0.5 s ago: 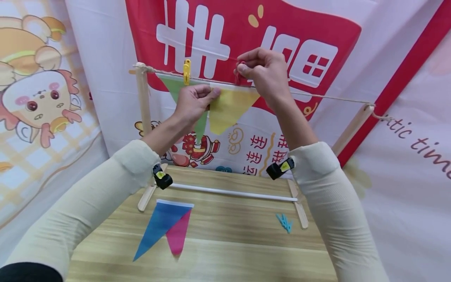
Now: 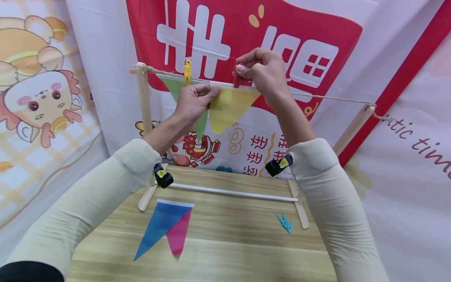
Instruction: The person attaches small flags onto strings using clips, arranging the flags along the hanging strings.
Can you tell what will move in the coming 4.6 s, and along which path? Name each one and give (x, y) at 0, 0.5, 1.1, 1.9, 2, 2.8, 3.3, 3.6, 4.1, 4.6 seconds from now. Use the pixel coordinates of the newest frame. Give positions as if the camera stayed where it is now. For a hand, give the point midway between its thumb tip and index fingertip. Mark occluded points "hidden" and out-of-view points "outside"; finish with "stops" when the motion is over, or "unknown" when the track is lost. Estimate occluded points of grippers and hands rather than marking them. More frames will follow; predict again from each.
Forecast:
left hand: (217, 87) (217, 88) (216, 88) (215, 91) (215, 92) (208, 98) (204, 103) (204, 105) (203, 111) (202, 116)
right hand: (234, 63) (231, 69) (230, 71) (233, 73) (235, 74) (248, 74) (253, 79) (255, 84) (255, 95) (258, 113)

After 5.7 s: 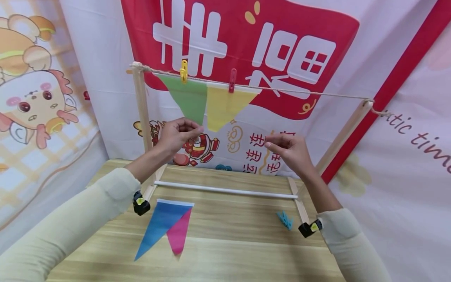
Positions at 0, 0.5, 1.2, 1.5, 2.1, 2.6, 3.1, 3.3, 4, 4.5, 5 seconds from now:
left hand: (198, 128) (197, 137) (194, 148) (194, 152) (190, 160) (186, 167) (183, 173) (182, 176) (180, 185) (179, 193) (177, 201)
right hand: (262, 141) (265, 154) (266, 166) (266, 171) (268, 179) (269, 188) (271, 195) (272, 197) (277, 204) (276, 208) (274, 210)

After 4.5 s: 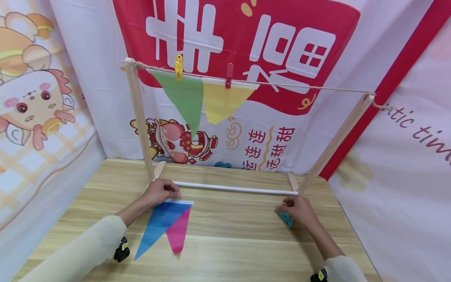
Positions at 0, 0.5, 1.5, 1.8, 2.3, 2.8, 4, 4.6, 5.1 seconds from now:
blue triangular flag: (161, 221) (160, 221) (162, 215) (164, 213) (164, 211) (163, 211) (192, 192) (202, 184) (208, 175)
light blue clothespin: (283, 215) (284, 216) (283, 213) (282, 208) (283, 206) (282, 204) (281, 187) (278, 177) (278, 169)
pink triangular flag: (178, 231) (178, 231) (178, 225) (182, 222) (182, 223) (177, 219) stops
left hand: (177, 192) (176, 200) (173, 193) (174, 191) (172, 193) (170, 196) (192, 180) (199, 173) (203, 165)
right hand: (276, 205) (274, 207) (272, 201) (275, 197) (275, 194) (274, 193) (272, 178) (270, 168) (269, 163)

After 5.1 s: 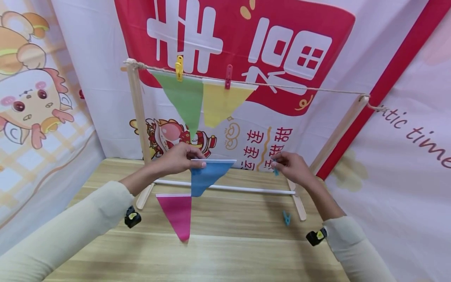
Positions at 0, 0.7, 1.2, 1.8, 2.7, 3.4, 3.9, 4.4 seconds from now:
blue triangular flag: (207, 174) (213, 171) (215, 165) (217, 157) (226, 148) (232, 136) (238, 128) (246, 119)
light blue clothespin: (276, 168) (275, 161) (275, 153) (278, 142) (281, 128) (280, 116) (279, 109) (279, 102)
left hand: (203, 164) (209, 160) (211, 155) (214, 144) (222, 134) (225, 121) (232, 113) (235, 105)
right hand: (268, 163) (267, 153) (266, 146) (269, 134) (271, 121) (270, 108) (269, 101) (270, 91)

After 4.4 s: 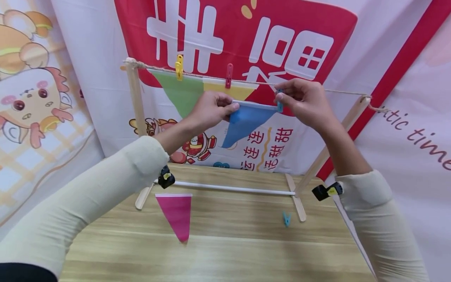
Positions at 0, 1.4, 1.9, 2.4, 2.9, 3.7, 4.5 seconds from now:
blue triangular flag: (246, 120) (268, 112) (271, 109) stops
light blue clothespin: (280, 103) (281, 78) (279, 77) (279, 79) (281, 83) stops
left hand: (235, 105) (256, 94) (259, 91) (260, 90) (259, 88) (258, 89) (249, 104)
right hand: (270, 92) (278, 63) (279, 58) (276, 61) (275, 68) (274, 71) (280, 71)

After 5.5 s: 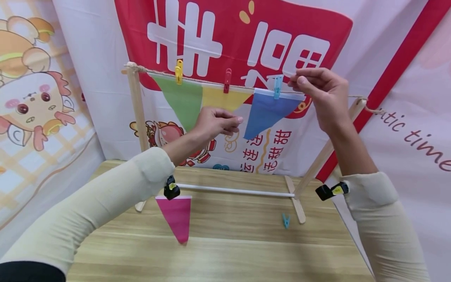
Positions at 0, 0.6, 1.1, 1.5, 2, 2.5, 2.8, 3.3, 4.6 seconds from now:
left hand: (238, 119) (227, 125) (221, 130) (218, 136) (215, 142) (209, 151) (207, 156) (201, 162) (185, 179)
right hand: (294, 74) (290, 93) (284, 109) (280, 121) (275, 135) (272, 151) (273, 157) (273, 169) (278, 195)

